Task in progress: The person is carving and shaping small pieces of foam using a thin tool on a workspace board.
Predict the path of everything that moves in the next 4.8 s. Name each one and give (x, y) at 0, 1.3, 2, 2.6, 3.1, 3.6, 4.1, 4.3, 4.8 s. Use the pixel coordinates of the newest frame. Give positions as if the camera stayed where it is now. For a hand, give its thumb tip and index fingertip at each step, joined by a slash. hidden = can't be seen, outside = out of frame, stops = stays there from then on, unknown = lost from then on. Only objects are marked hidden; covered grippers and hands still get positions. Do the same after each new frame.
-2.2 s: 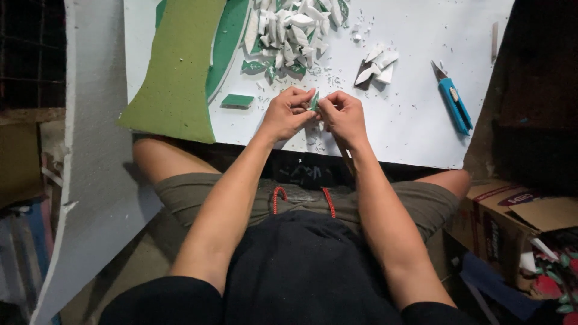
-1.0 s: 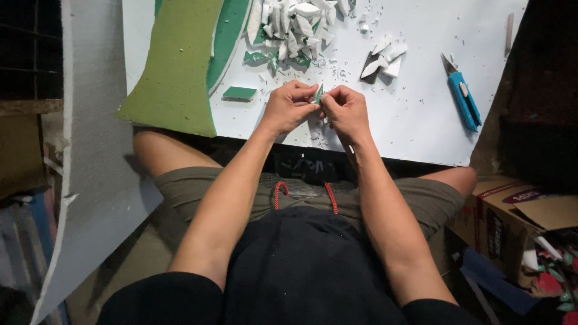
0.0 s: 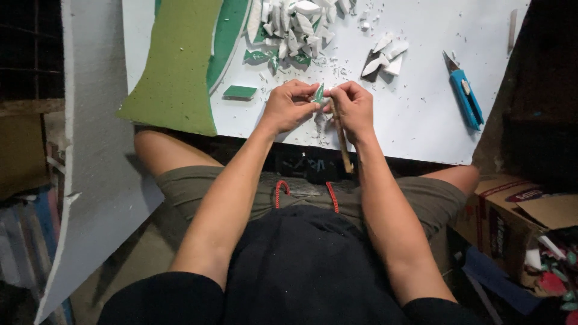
left hand: (319, 107)/(317, 84) (311, 89)/(314, 81) stops
right hand: (333, 92)/(332, 96) (329, 95)/(330, 99) (325, 93)/(323, 98) stops

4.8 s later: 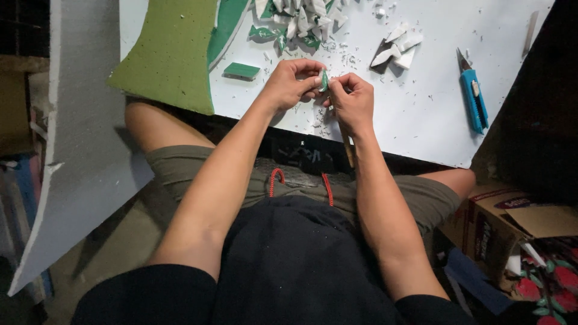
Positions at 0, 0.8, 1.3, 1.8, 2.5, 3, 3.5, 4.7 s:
thin wooden-handled carving knife: (344, 135) (346, 136) (346, 136) (346, 135) (344, 135) (343, 125) (338, 123) (341, 136)
right hand: (330, 82)/(330, 88) (330, 86)/(328, 89) (330, 83)/(329, 88) (331, 81)/(331, 88) (330, 80)/(330, 87) (346, 78)/(342, 83) (341, 76)/(339, 82) (332, 87)/(329, 90)

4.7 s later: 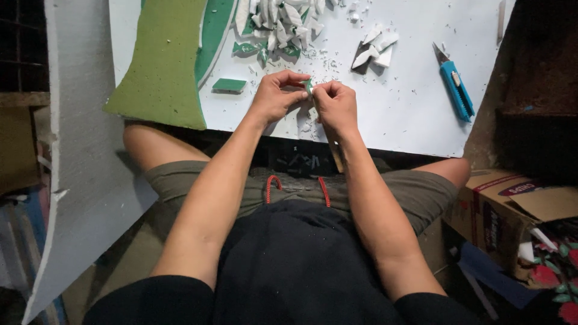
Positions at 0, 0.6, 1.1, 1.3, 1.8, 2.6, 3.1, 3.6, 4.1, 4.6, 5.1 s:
thin wooden-handled carving knife: (330, 139) (331, 141) (329, 140) (329, 140) (330, 141) (330, 141) (327, 140) (326, 138) (319, 130) (321, 129) (326, 130)
left hand: (308, 97)/(307, 76) (309, 97)/(307, 77) (309, 97)/(307, 78) (309, 98)/(308, 78) (308, 97)/(306, 75) (306, 95)/(308, 78) (306, 95)/(309, 79) (305, 95)/(308, 78) (308, 90)/(305, 72) (302, 79)/(305, 72) (300, 92)/(306, 64)

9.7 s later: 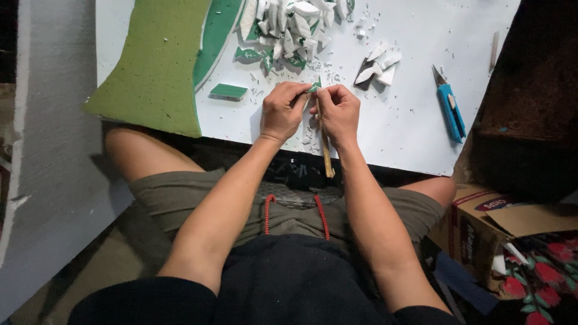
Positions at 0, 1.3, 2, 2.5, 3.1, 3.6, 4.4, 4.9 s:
thin wooden-handled carving knife: (324, 137) (326, 136) (326, 134) (330, 140) (333, 145) stops
left hand: (309, 90)/(312, 86) (309, 90)/(314, 88) (312, 92)/(312, 86) (312, 96)/(304, 68) (314, 97)/(309, 82) (312, 97)/(309, 83) (315, 100)/(312, 88) (315, 100)/(312, 89)

